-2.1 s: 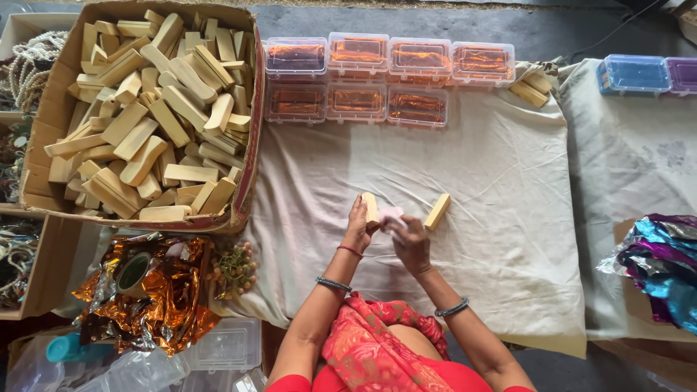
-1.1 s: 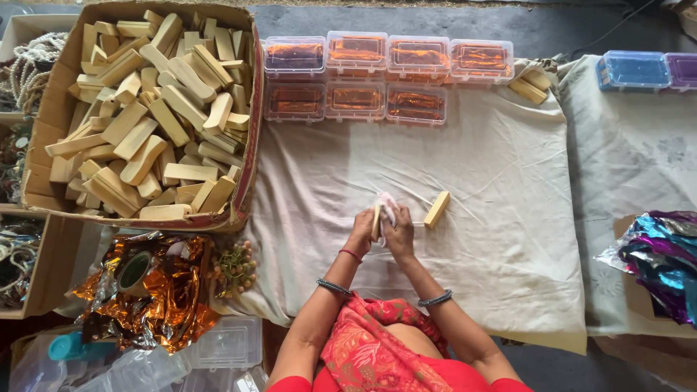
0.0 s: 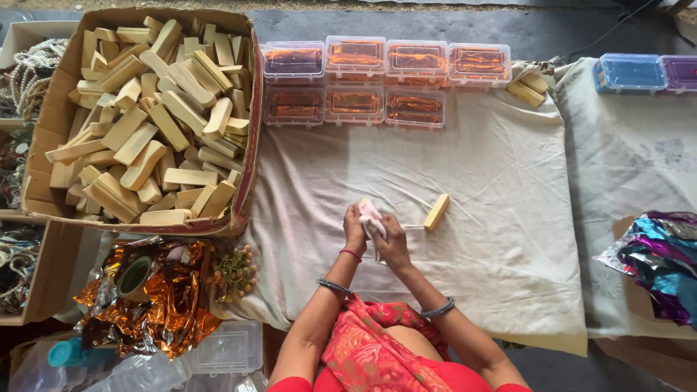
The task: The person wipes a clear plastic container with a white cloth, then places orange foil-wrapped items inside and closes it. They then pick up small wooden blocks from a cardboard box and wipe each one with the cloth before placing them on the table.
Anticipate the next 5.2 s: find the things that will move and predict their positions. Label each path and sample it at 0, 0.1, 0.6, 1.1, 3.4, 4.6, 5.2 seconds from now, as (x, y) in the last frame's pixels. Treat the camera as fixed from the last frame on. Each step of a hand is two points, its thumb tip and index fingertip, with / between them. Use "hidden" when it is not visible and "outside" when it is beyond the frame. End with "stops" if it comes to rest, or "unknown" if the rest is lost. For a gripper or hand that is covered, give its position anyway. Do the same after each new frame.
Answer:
small wooden block: (364, 218) (366, 210) (369, 211) (379, 206) (358, 196) stops
small wooden block: (436, 212) (436, 212) (436, 212) (436, 212) (436, 212) (424, 217) (419, 214)
white wiping cloth: (371, 219) (370, 226) (376, 231) (380, 220) (462, 231) (438, 195) (435, 199)
left hand: (357, 202)/(364, 203) (355, 200)/(367, 202) (360, 201)/(378, 201) (368, 204)/(381, 208) outside/(548, 339) (418, 223)/(417, 219) (413, 219)/(413, 213)
right hand: (371, 226)/(373, 217) (368, 236)/(369, 221) (375, 246)/(377, 233) (380, 223)/(382, 209) (466, 232)/(472, 225) (436, 203)/(436, 188) (435, 197)/(436, 186)

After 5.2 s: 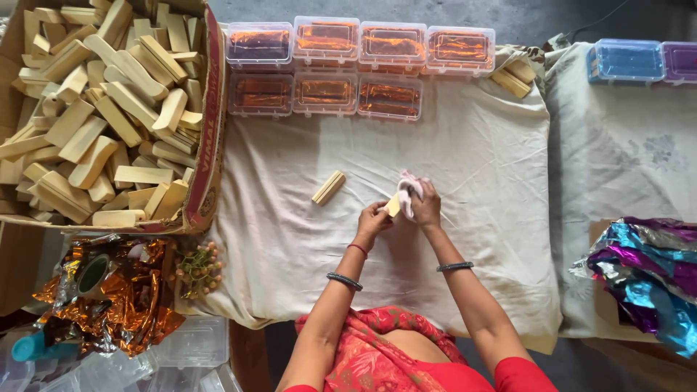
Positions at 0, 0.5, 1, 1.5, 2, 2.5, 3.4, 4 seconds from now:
small wooden block: (395, 204) (384, 209) (373, 210) (375, 211) (371, 215) (372, 210) (368, 206) (382, 197)
white wiping cloth: (409, 191) (393, 195) (382, 193) (382, 192) (378, 201) (377, 193) (377, 188) (386, 213)
left hand: (388, 209)/(389, 203) (375, 201)/(385, 205) (365, 200)/(379, 217) (364, 202)/(377, 216) (363, 201)/(376, 211) (367, 199)/(376, 210) (371, 201)/(376, 211) (373, 200)/(387, 206)
right hand: (410, 188)/(412, 178) (383, 208)/(391, 190) (379, 192)/(386, 181) (381, 193)/(384, 183) (373, 207)/(382, 187) (376, 192)/(383, 183) (375, 183)/(381, 178) (379, 211)/(387, 204)

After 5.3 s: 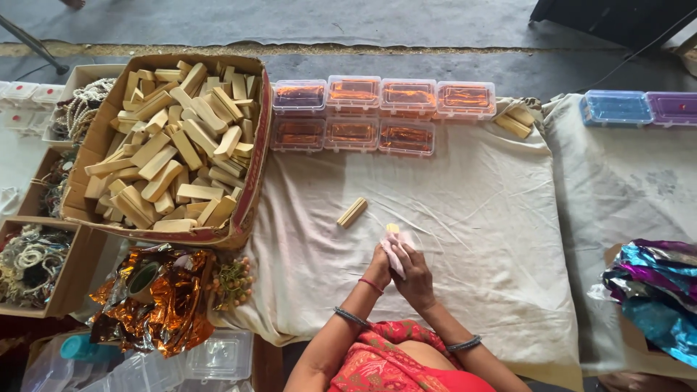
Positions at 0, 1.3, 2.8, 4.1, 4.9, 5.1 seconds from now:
small wooden block: (392, 234) (412, 243) (392, 238) (400, 229) (390, 237) (392, 232)
white wiping cloth: (396, 250) (429, 236) (409, 229) (404, 252) (396, 216) (398, 206)
left hand: (387, 234)/(398, 237) (412, 253)/(408, 237) (384, 238)/(388, 239) (396, 237)/(402, 236) (387, 235)/(394, 231) (387, 236)/(394, 232)
right hand: (391, 268)/(394, 245) (423, 242)/(430, 229) (405, 248)/(406, 227) (410, 251)/(409, 239) (391, 231)/(388, 213) (396, 219)/(390, 203)

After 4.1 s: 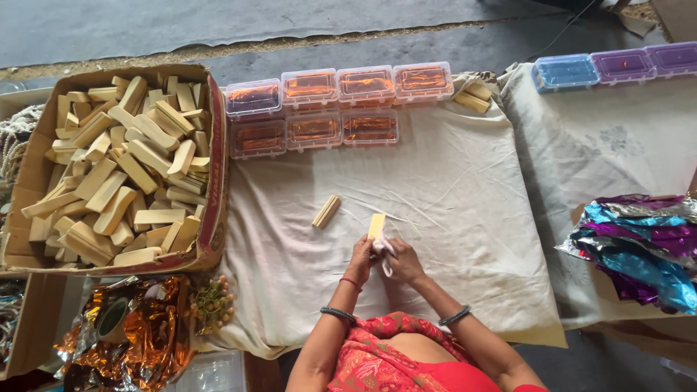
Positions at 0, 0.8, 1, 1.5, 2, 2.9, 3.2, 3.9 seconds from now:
small wooden block: (377, 228) (368, 237) (370, 231) (360, 231) (355, 237) (352, 233) (358, 245) (377, 240)
white wiping cloth: (383, 250) (370, 215) (372, 205) (364, 232) (358, 224) (356, 236) (360, 222) (395, 224)
left hand: (374, 236)/(380, 234) (365, 235)/(372, 230) (365, 236)/(372, 230) (357, 235)/(366, 229) (345, 228)/(368, 231) (334, 232)/(362, 229) (348, 233)/(362, 252) (370, 229)/(389, 243)
right hand: (389, 248)/(387, 237) (367, 231)/(362, 213) (372, 218)/(363, 203) (361, 254)/(357, 235) (357, 240)/(351, 220) (353, 258)/(348, 236) (354, 230)/(355, 217) (389, 220)/(386, 214)

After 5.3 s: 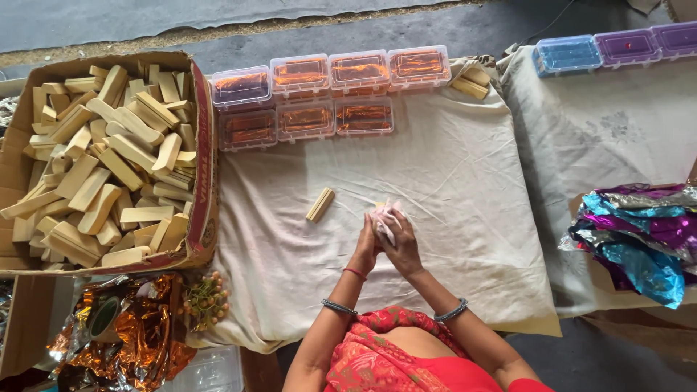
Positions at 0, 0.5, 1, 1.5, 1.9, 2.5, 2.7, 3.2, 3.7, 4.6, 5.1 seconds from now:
small wooden block: (379, 218) (383, 228) (375, 220) (384, 230) (373, 226) (389, 236) (393, 232) (392, 239) (384, 222) (388, 227) (388, 232)
white wiping cloth: (386, 222) (398, 206) (388, 232) (398, 214) (383, 247) (403, 217) (406, 217) (419, 222) (390, 237) (396, 236) (403, 228)
left hand: (366, 214)/(385, 217) (378, 218)/(393, 225) (368, 218)/(383, 221) (383, 218)/(387, 235) (363, 217)/(375, 221) (386, 218)/(390, 243) (399, 227)/(398, 237) (392, 225)/(399, 234) (377, 214)/(387, 215) (381, 214)/(393, 224) (387, 220)/(396, 228)
right hand: (381, 229)/(387, 214) (389, 209)/(393, 201) (379, 245)/(383, 229) (389, 218)/(390, 213) (377, 256)/(381, 240) (397, 216)/(400, 210) (402, 214)/(398, 207) (415, 217)/(417, 214) (382, 247)/(384, 227) (390, 241)/(392, 223) (395, 226)/(397, 222)

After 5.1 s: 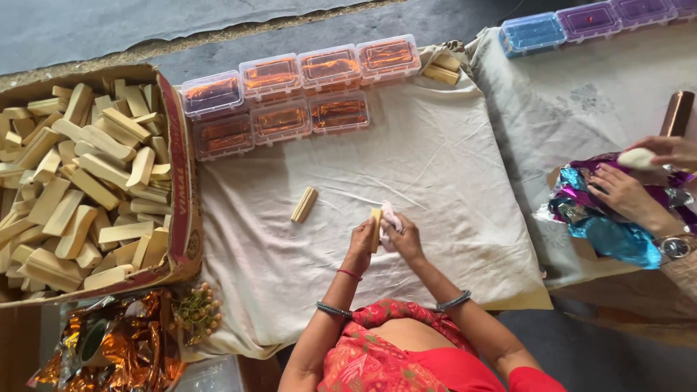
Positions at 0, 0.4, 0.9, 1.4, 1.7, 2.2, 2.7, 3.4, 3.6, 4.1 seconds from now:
small wooden block: (376, 229) (373, 226) (368, 219) (364, 219) (368, 222) (356, 219) (366, 215) (363, 209) (363, 204) (352, 214)
white wiping cloth: (390, 223) (384, 238) (377, 237) (372, 230) (379, 219) (371, 241) (384, 233) (441, 221) (443, 227) (443, 228)
left hand: (374, 217)/(383, 223) (366, 218)/(373, 215) (366, 218)/(371, 216) (356, 216)/(370, 214) (366, 219)/(374, 219) (357, 216)/(355, 210) (363, 213)/(366, 203) (370, 218)/(357, 202) (367, 211)/(354, 195) (316, 220)/(304, 206)
right hand: (382, 222)/(383, 218) (377, 236)/(382, 225) (372, 246)/(376, 224) (369, 244)/(367, 220) (373, 224)/(376, 203) (369, 254)/(369, 230) (381, 240)/(379, 226) (434, 222)/(440, 212) (439, 233)/(442, 219) (439, 233)/(443, 221)

